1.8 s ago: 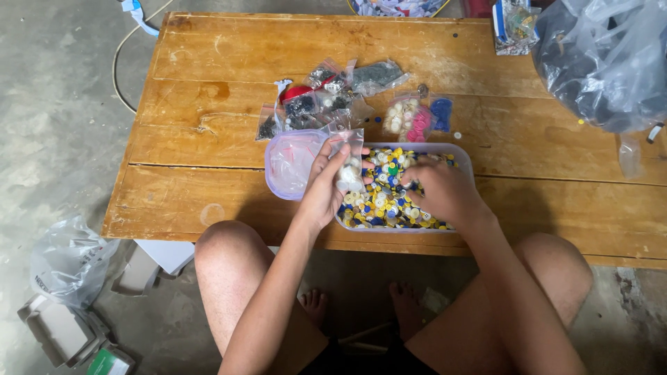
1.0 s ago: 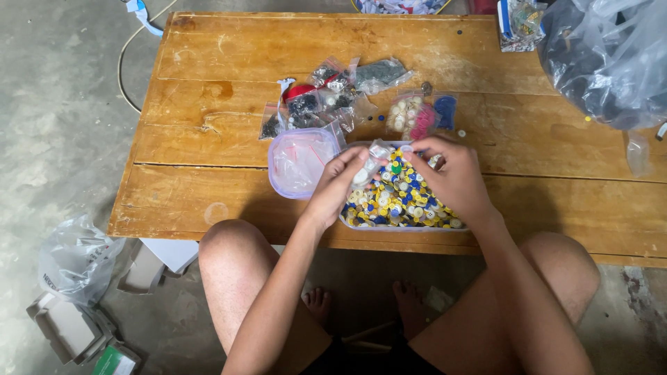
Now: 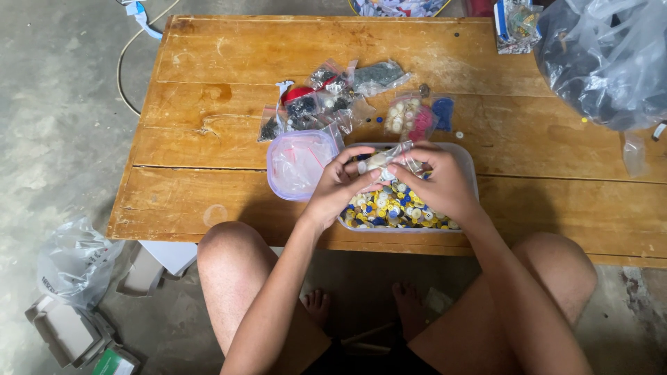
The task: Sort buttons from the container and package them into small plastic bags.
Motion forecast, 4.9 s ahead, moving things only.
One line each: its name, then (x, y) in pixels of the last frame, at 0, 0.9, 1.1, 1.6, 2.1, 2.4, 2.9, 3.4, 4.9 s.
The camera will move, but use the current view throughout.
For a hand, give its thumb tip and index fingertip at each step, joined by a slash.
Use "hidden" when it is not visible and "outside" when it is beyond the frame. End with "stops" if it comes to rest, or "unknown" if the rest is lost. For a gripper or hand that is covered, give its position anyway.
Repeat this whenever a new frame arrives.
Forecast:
small clear bag of white buttons: (384, 162) (380, 162) (382, 160) (381, 162) (380, 160) (380, 159) (383, 161) (383, 160) (364, 148)
left hand: (382, 175)/(377, 150) (382, 173)/(378, 149) (378, 171)/(377, 151) (377, 169)/(379, 154) (381, 169)/(382, 154) (372, 164)/(378, 152) (379, 175)/(383, 162) (377, 174)/(380, 147) (362, 155)/(360, 135)
right hand: (392, 165)/(391, 162) (400, 153)/(395, 152) (398, 152)/(403, 149) (396, 158)/(402, 160) (386, 170)/(395, 161) (384, 165)/(397, 153) (398, 164)/(397, 156) (391, 172)/(395, 156) (379, 155)/(380, 147)

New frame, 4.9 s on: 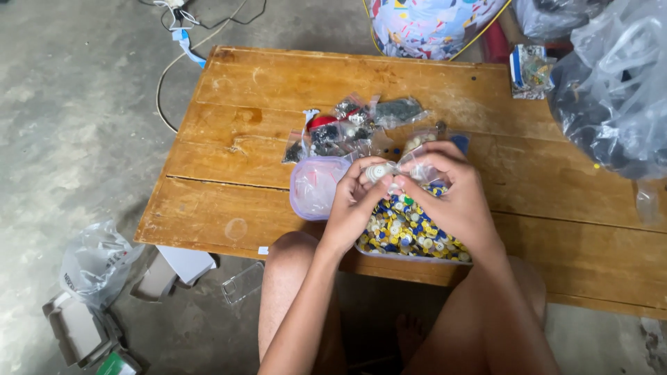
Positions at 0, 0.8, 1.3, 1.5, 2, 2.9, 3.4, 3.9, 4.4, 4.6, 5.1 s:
small clear bag of white buttons: (390, 172) (399, 189) (397, 186) (401, 185) (400, 190) (393, 193) (390, 187) (377, 201) (377, 204) (373, 196) (361, 189)
left hand: (387, 177)/(386, 159) (403, 205)/(402, 187) (400, 198)/(404, 188) (403, 195)/(410, 188) (406, 202)/(407, 188) (399, 205)/(405, 180) (389, 202)/(389, 180) (385, 213)/(386, 188) (393, 213)/(388, 191) (387, 203)/(384, 184) (373, 192)/(368, 175)
right hand: (404, 179)/(405, 172) (412, 182)/(407, 181) (410, 187)/(406, 179) (405, 191)/(406, 176) (411, 191)/(410, 188) (400, 201)/(395, 199) (417, 186)/(408, 184) (394, 191)/(392, 187) (397, 187)/(393, 183) (414, 174)/(407, 170) (409, 200)/(404, 183)

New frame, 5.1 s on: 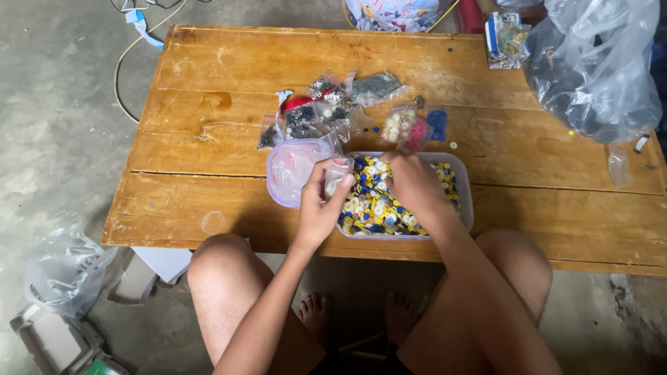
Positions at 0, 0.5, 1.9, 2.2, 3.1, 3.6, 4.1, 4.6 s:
small clear bag of white buttons: (337, 176) (326, 171) (361, 186) (366, 188) (353, 170) (354, 173) (374, 168) (385, 168)
left hand: (349, 178)/(343, 160) (323, 169)/(330, 152) (365, 194)/(366, 170) (376, 196)/(373, 168) (363, 169)/(356, 154) (347, 164)/(359, 153) (358, 155)/(378, 139) (366, 152)/(391, 145)
right hand: (387, 183)/(381, 166) (350, 226)/(349, 178) (397, 210)/(416, 176) (397, 196)/(412, 169) (415, 181)/(399, 172) (399, 195)/(402, 197) (422, 209)/(430, 205) (414, 178)/(411, 174)

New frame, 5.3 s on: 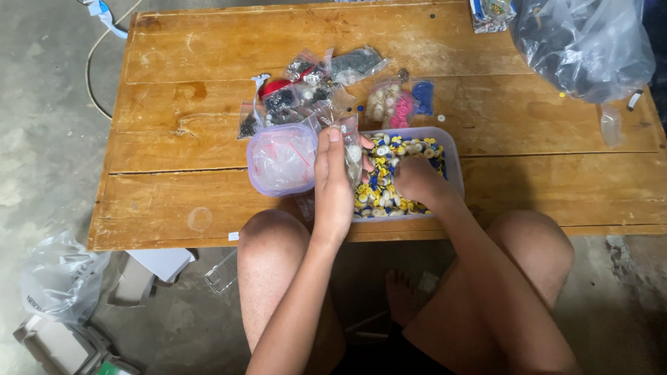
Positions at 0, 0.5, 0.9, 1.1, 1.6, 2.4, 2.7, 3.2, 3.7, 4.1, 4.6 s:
small clear bag of white buttons: (351, 152) (342, 151) (336, 149) (336, 151) (328, 149) (328, 150) (326, 147) (318, 152) (318, 154) (317, 155) (327, 152)
left hand: (330, 133)/(357, 131) (323, 135)/(348, 137) (315, 135)/(342, 138) (314, 133)/(348, 141) (307, 135)/(333, 136) (308, 134)/(335, 138) (307, 136)/(331, 139) (298, 135)/(323, 131) (297, 139)/(319, 135) (293, 138)/(322, 138) (316, 137)/(329, 124)
right hand: (395, 173)/(403, 179) (395, 160)/(374, 154) (361, 193)/(360, 154) (357, 215)/(354, 160) (398, 169)/(394, 153) (390, 170)/(380, 156) (343, 198)/(341, 180) (377, 177)/(373, 167) (341, 203)/(338, 194) (375, 175)/(376, 169) (376, 191)/(378, 176)

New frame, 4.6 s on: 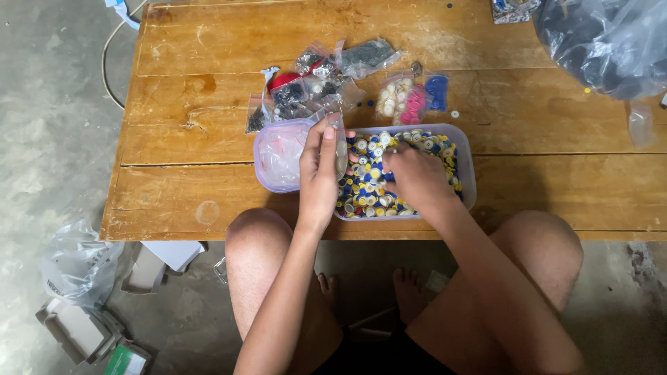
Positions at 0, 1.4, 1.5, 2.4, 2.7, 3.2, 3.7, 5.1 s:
small clear bag of white buttons: (338, 146) (338, 139) (340, 139) (335, 144) (328, 143) (327, 143) (341, 143) (370, 149)
left hand: (327, 130)/(341, 117) (331, 127)/(349, 144) (333, 127)/(349, 145) (325, 126)/(342, 125) (315, 128)/(337, 133) (314, 124)/(337, 127) (340, 129)/(345, 118) (372, 170)/(373, 122)
right hand: (388, 186)/(390, 171) (402, 157)/(403, 148) (411, 160)/(419, 148) (373, 174)/(365, 162) (351, 175)/(352, 156) (370, 161)/(370, 155) (376, 149)/(370, 142) (381, 138)/(379, 135)

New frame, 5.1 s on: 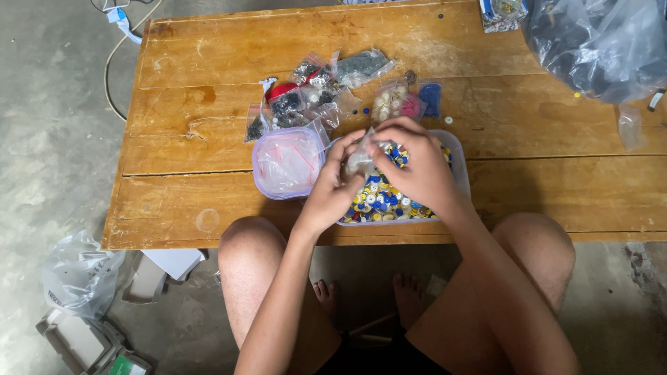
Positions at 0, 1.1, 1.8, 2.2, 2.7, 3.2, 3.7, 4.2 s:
small clear bag of white buttons: (361, 157) (365, 150) (334, 152) (318, 148) (323, 152) (341, 157) (352, 162) (364, 167)
white button: hidden hidden hidden hidden hidden (403, 152) (400, 153) (374, 142)
left hand: (363, 177)/(363, 131) (365, 154)/(368, 145) (335, 145)/(336, 140) (302, 137)/(326, 126) (299, 135)/(335, 127) (330, 141)/(353, 134) (343, 145)/(364, 142) (358, 146)/(379, 147)
right hand: (371, 146)/(368, 143) (376, 145)/(372, 145) (412, 173)/(420, 160) (367, 170)/(356, 162) (423, 153)/(426, 149) (404, 150)/(402, 146) (401, 151)/(394, 143) (380, 144)/(376, 133)

